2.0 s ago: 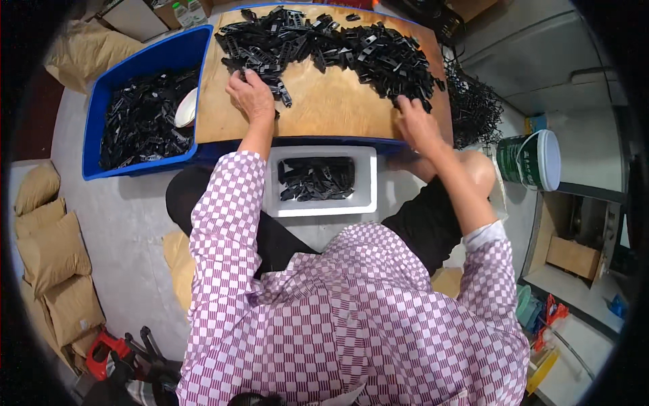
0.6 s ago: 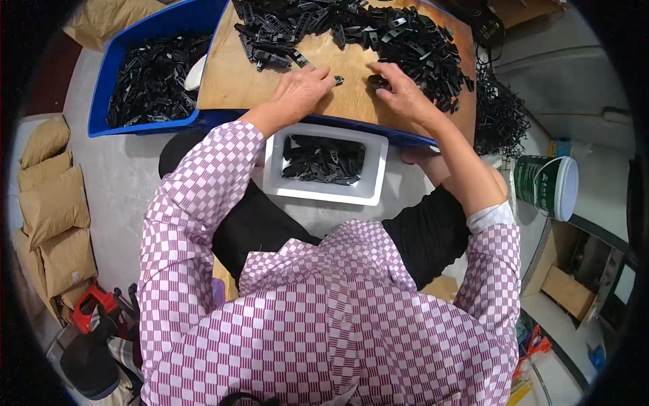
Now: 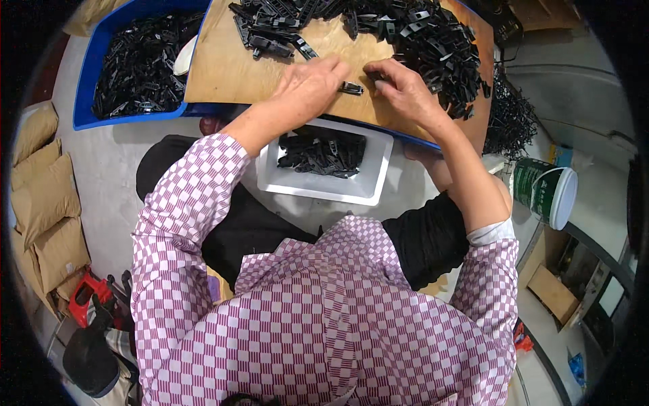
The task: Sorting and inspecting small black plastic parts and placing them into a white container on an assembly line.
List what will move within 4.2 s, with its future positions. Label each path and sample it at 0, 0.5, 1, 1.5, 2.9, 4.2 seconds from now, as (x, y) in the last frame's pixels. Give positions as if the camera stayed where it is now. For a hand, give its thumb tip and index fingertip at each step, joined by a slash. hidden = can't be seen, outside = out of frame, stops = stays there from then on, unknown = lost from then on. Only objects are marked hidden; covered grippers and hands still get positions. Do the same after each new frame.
small black plastic clip cover: (376, 76) (370, 89) (362, 89) (344, 89) (353, 101) (353, 101)
long black plastic clip base: (305, 49) (305, 49) (305, 49) (305, 49) (343, 73) (342, 97)
small black plastic clip cover: hidden (377, 69) (377, 69) (377, 69) (356, 74) (349, 99)
left hand: (333, 88)/(335, 79) (323, 89)/(323, 79) (324, 86)/(326, 78) (323, 91)/(323, 85) (327, 70)/(328, 67) (317, 100)/(322, 91)
right hand: (378, 84)/(368, 64) (373, 94)/(371, 80) (368, 98)/(374, 88) (346, 97)/(356, 90) (362, 85)/(370, 80) (370, 98)/(378, 87)

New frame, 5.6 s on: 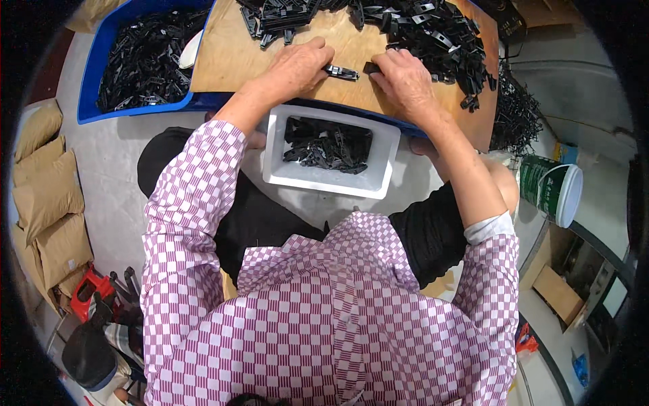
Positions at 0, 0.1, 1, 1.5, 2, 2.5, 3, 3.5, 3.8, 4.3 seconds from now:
small black plastic clip cover: (371, 68) (372, 70) (342, 74) (344, 77) (344, 77) hidden hidden hidden hidden hidden
long black plastic clip base: hidden hidden hidden hidden (345, 27) (356, 66) (355, 68) (365, 76) (357, 76) (348, 74)
small black plastic clip cover: hidden hidden hidden hidden (394, 50) (371, 83) (374, 86) (384, 73) (378, 77) (358, 74)
left hand: (325, 72)/(324, 61) (324, 73)/(323, 62) (323, 68)/(323, 57) (278, 29)/(278, 17) (329, 36)/(328, 28) (340, 75)/(341, 65) (338, 69)/(340, 58) (343, 84)/(350, 77) (336, 77)/(336, 67) (339, 76)/(338, 68)
right hand: (375, 74)/(378, 64) (375, 75)/(380, 66) (350, 82)/(360, 75) (410, 88)/(408, 75) (394, 58)/(396, 46) (368, 84)/(372, 78) (381, 93)/(382, 81) (385, 82)/(389, 71) (378, 83)/(383, 73) (359, 84)/(369, 76)

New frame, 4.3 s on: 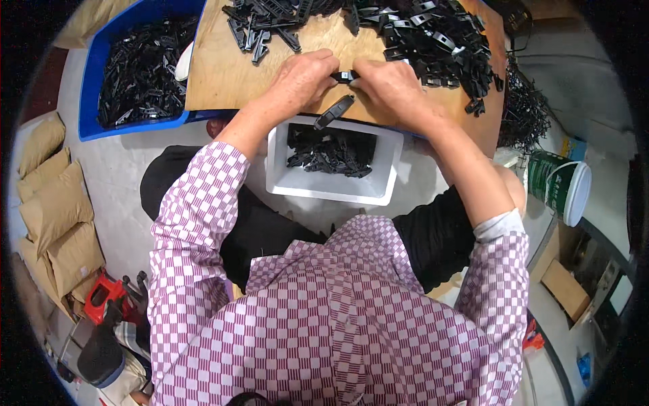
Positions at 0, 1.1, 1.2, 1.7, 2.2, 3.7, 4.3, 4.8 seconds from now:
long black plastic clip base: (343, 76) (350, 103) (351, 105) hidden hidden hidden hidden hidden
long black plastic clip base: (289, 40) hidden hidden (331, 73) (334, 76) (334, 89) stops
small black plastic clip cover: hidden (413, 74) (399, 74) (372, 80) (359, 75) (346, 89) stops
long black plastic clip base: hidden hidden hidden hidden hidden (265, 40) (297, 61) (334, 64)
left hand: (334, 79)/(332, 70) (348, 82)/(349, 73) (344, 85)/(350, 76) (321, 73)/(323, 57) (320, 73)/(317, 61) (271, 52)/(260, 44) (286, 55)/(285, 45) (320, 62)/(320, 50)
right hand: (355, 85)/(365, 76) (411, 80)/(414, 69) (398, 78)/(404, 66) (373, 78)/(377, 67) (364, 80)/(372, 71) (409, 76)/(410, 71) (368, 67)/(374, 59) (373, 69)/(375, 58)

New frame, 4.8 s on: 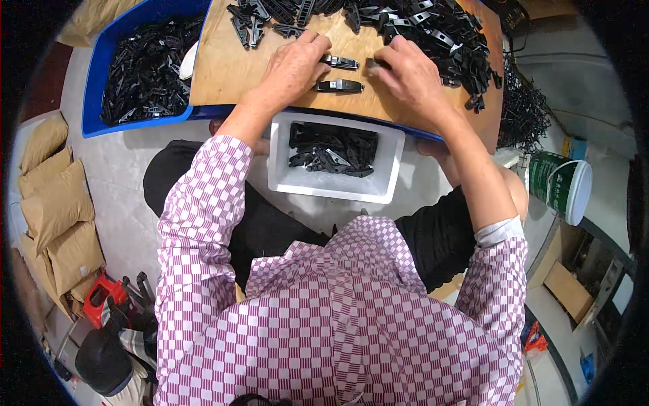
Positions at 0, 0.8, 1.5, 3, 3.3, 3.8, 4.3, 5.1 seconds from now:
small black plastic clip cover: (375, 64) (349, 64) (351, 72) (351, 72) (351, 72) (351, 72) (351, 72) hidden
long black plastic clip base: hidden hidden (329, 5) (338, 53) (343, 58) (346, 64) (342, 61) hidden
small black plastic clip cover: hidden hidden (394, 47) (350, 54) (364, 59) (368, 64) (353, 62) hidden
left hand: (325, 63)/(325, 51) (323, 66)/(324, 57) (319, 22)/(320, 11) (332, 56)/(330, 48) (327, 59)/(328, 51) (333, 64)/(332, 55) (333, 61)/(332, 52) (351, 19)/(334, 14)
right hand: (377, 70)/(380, 59) (350, 73)/(354, 63) (397, 57)/(396, 44) (351, 60)/(360, 54) (364, 65)/(373, 59) (368, 69)/(379, 63) (358, 68)/(369, 62) (382, 38)/(390, 34)

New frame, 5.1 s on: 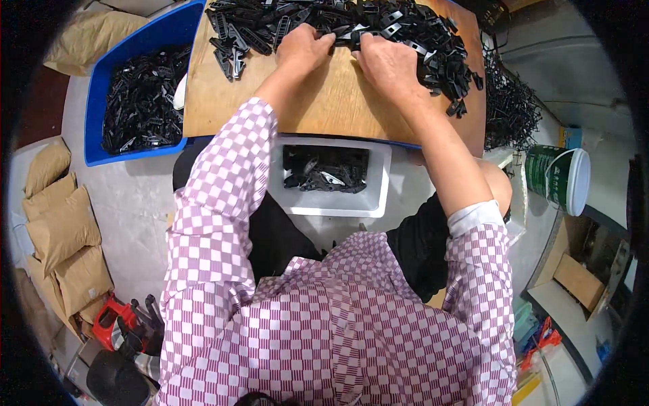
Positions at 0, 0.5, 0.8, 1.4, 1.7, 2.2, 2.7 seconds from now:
long black plastic clip base: (327, 37) (323, 49) (330, 85) (332, 95) (335, 95) (332, 97) (328, 101)
small black plastic clip cover: hidden hidden hidden (367, 54) (358, 56) (359, 44) (346, 99)
left hand: (329, 39)/(314, 36) (319, 61)/(309, 53) (315, 89)/(316, 78) (308, 99)/(310, 89) (314, 97)/(315, 90) (311, 101)/(313, 91) (311, 103)/(309, 94)
right hand: (361, 55)/(368, 50) (363, 54)/(364, 45) (361, 54)/(363, 47) (369, 66)/(379, 64) (357, 64)/(368, 59) (359, 53)/(364, 43) (352, 106)/(356, 97)

